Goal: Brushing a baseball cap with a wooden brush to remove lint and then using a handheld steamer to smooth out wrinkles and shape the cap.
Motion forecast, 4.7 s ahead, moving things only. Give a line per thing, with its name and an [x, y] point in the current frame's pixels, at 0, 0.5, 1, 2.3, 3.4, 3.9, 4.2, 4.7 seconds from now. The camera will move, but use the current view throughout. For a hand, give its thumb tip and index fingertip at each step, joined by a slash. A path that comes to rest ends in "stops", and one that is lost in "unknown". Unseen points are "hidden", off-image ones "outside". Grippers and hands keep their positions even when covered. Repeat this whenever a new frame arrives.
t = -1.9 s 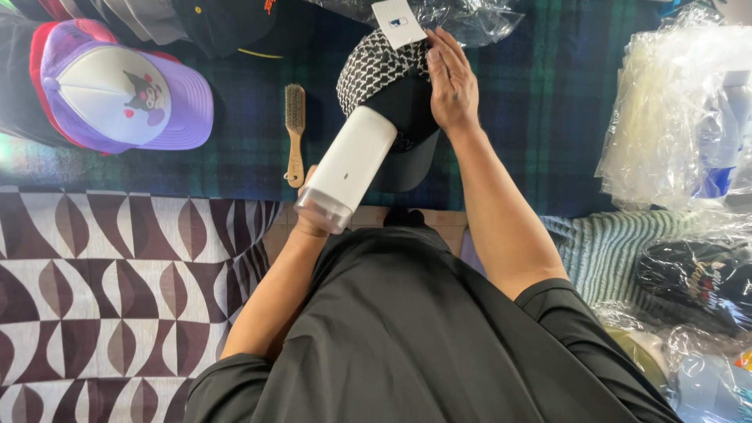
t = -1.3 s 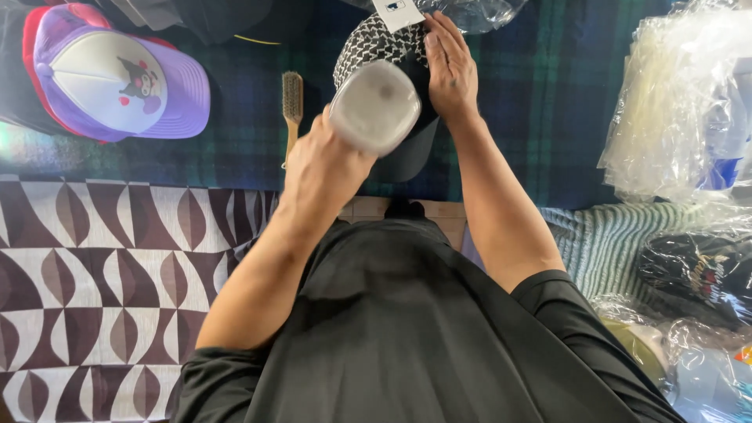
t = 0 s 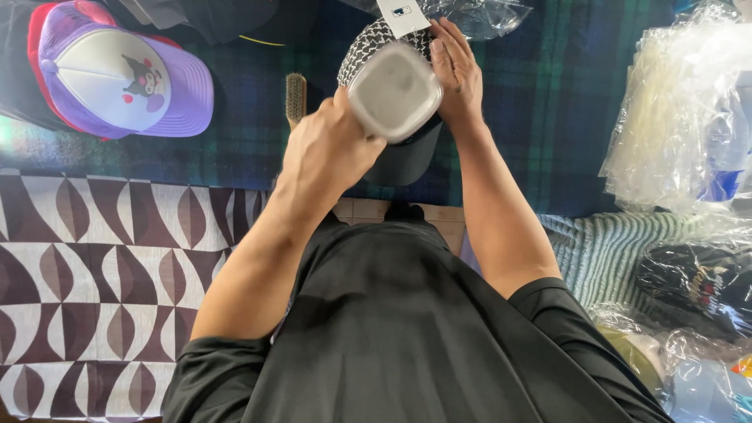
white handheld steamer: [394, 93] [351, 175] [443, 96] [475, 104] [447, 161] [459, 177] stops
black cap with patterned mesh: [370, 47] [370, 47] [370, 47] [370, 47] [370, 47] [370, 47] [370, 47] [398, 101]
left hand: [372, 134]/[349, 116] [362, 195]/[333, 165] [431, 139]/[392, 118] [392, 39]/[390, 7] [376, 25]/[381, 14] [379, 24]/[387, 13] [378, 19]/[384, 12] [331, 140]/[354, 136]
right hand: [436, 45]/[431, 24] [442, 51]/[440, 26] [495, 87]/[486, 78] [472, 150]/[484, 135] [441, 183]/[474, 161] [447, 182]/[463, 163] [470, 186]/[461, 180] [448, 213]/[458, 213]

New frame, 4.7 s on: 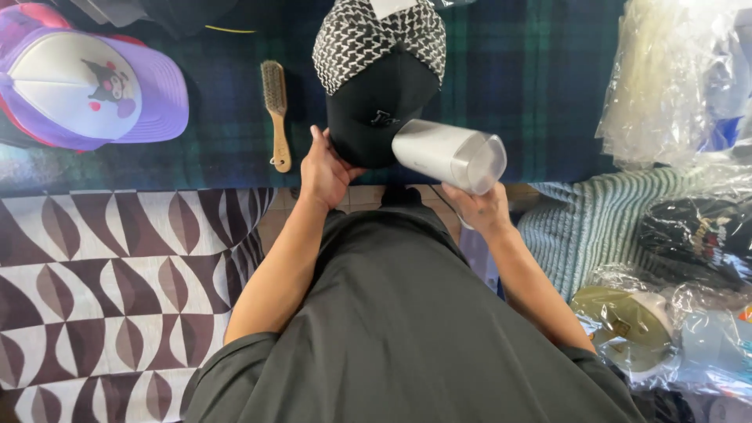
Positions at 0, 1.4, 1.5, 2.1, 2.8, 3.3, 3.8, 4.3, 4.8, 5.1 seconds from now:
white handheld steamer: [449, 155] [458, 149] [467, 139] [397, 172] [438, 170] [459, 155] [461, 33] [463, 149] [463, 115] outside
left hand: [313, 128]/[338, 121] [337, 132]/[345, 135] [336, 134]/[345, 136] [323, 137]/[344, 140] [316, 116]/[316, 119] outside outside outside [377, 13]/outside [367, 22]/outside
right hand: [442, 192]/[452, 190] [470, 177]/[492, 163] [480, 172]/[500, 153] [424, 206]/[434, 180] [463, 212]/[475, 192] [443, 180]/[480, 145] [454, 92]/[480, 68] [451, 165]/[446, 173] [451, 151]/[483, 145] [499, 26]/[514, 1]

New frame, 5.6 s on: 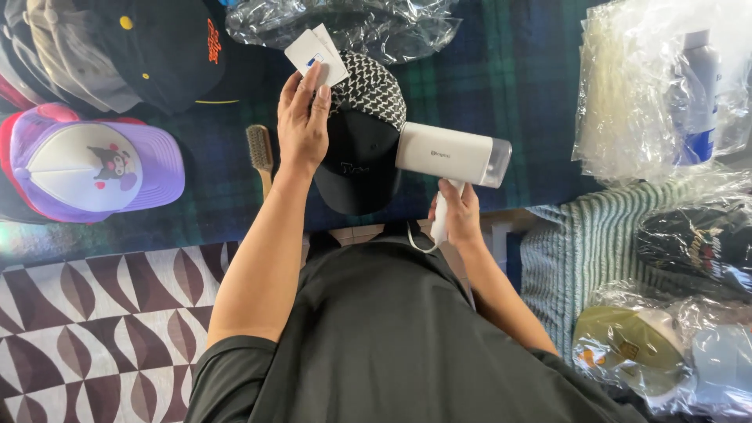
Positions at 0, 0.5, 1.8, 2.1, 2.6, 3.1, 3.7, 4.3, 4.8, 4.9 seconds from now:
white handheld steamer: [452, 155] [449, 124] [455, 65] [459, 142] [421, 146] [247, 169] [254, 86] [256, 161] [251, 144] [255, 159]
left hand: [322, 91]/[317, 67] [322, 92]/[316, 69] [323, 93]/[317, 69] [316, 93]/[317, 70] [379, 224]/[368, 177] [287, 196]/[286, 224] [266, 134]/[245, 107] [273, 187]/[269, 187] [266, 170]/[264, 168] [270, 184]/[266, 182]
right hand: [443, 183]/[441, 181] [447, 144]/[443, 158] [453, 102]/[457, 103] [450, 176]/[450, 167] [422, 204]/[401, 193] [369, 170]/[375, 142] [353, 113]/[363, 86] stops

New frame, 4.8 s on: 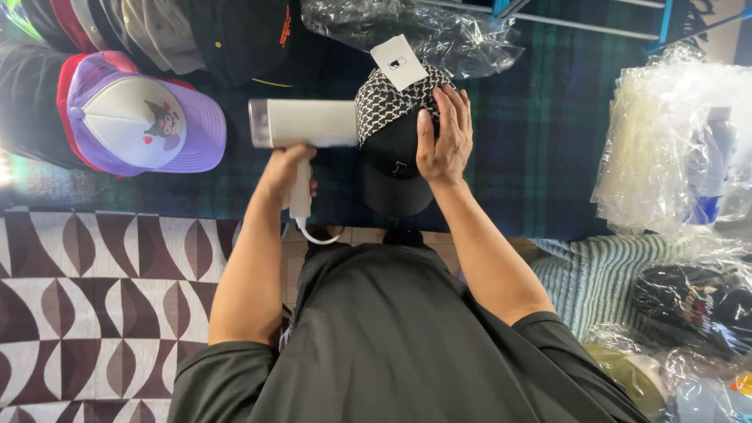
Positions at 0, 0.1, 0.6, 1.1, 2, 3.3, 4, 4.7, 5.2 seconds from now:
white handheld steamer: [303, 125] [304, 140] [301, 112] [358, 60] [416, 114] [428, 219] [399, 224] [511, 174] [444, 142]
left hand: [314, 152]/[307, 151] [317, 166]/[307, 165] [312, 140]/[306, 148] [357, 107]/[331, 85] [403, 149]/[368, 120] [403, 231]/[389, 219] [366, 242]/[352, 227] [417, 198]/[425, 179] [369, 122]/[364, 93]
right hand: [424, 111]/[436, 91] [424, 111]/[435, 92] [424, 110]/[436, 91] [432, 112]/[435, 91] [444, 118]/[441, 88] [435, 118]/[435, 94] [456, 120]/[450, 93] [497, 216]/[485, 206] [432, 182]/[452, 132]

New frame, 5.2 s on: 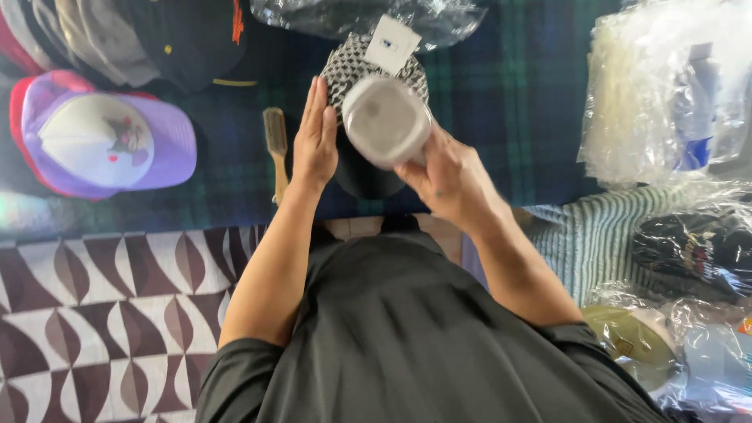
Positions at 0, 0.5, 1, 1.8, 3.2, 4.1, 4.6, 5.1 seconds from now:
white handheld steamer: [387, 120] [503, 149] [475, 122] [484, 122] stops
black cap with patterned mesh: [364, 82] [364, 82] [364, 82] [364, 82] outside [299, 119] [328, 105] [368, 117]
wooden brush: [277, 153] [277, 153] [277, 153] [277, 153] [277, 153] hidden hidden [430, 174]
white cardboard cap insert: hidden hidden hidden hidden hidden [315, 149] [338, 142] [360, 158]
left hand: [330, 111]/[322, 81] [330, 113]/[321, 82] [331, 112]/[321, 80] [309, 116]/[288, 104] [315, 61]/[310, 48] [275, 181]/[281, 168] [296, 176]/[298, 161] [345, 207]/[349, 206]
right hand: [394, 164]/[407, 109] [494, 175]/[519, 151] [468, 154]/[488, 124] [441, 140]/[453, 118] [433, 66]/[436, 49] [344, 228]/[354, 232] [363, 217]/[375, 224] [468, 216]/[459, 185]

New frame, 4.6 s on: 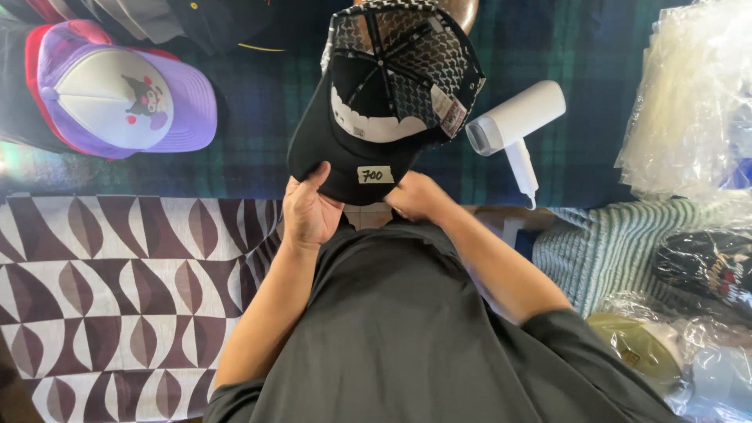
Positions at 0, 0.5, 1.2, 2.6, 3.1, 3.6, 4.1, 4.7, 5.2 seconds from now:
black cap with patterned mesh: [385, 98] [409, 112] [416, 144] [417, 132] [414, 138] [414, 133] [400, 140] [401, 152] [322, 161]
wooden brush: hidden [468, 166] [443, 138] [416, 177] [465, 161] [428, 172] [450, 178] [374, 145] [449, 177]
white cardboard cap insert: [370, 125] [389, 143] [411, 170] [406, 143] [399, 146] [390, 136] [384, 145] [378, 109] [493, 95]
left hand: [322, 158]/[325, 142] [368, 194]/[372, 193] [386, 230]/[377, 201] [362, 198]/[353, 170] [354, 193]/[349, 169] [350, 190]/[346, 169] [337, 189]/[334, 173] [344, 200]/[341, 178] [262, 212]/[257, 197]
right hand: [382, 202]/[393, 210] [500, 219]/[494, 184] [461, 181]/[457, 152] [434, 221]/[431, 191] [472, 206]/[472, 175] [445, 219]/[440, 190] [462, 211]/[462, 184] [372, 141]/[379, 139] [475, 136]/[486, 166]

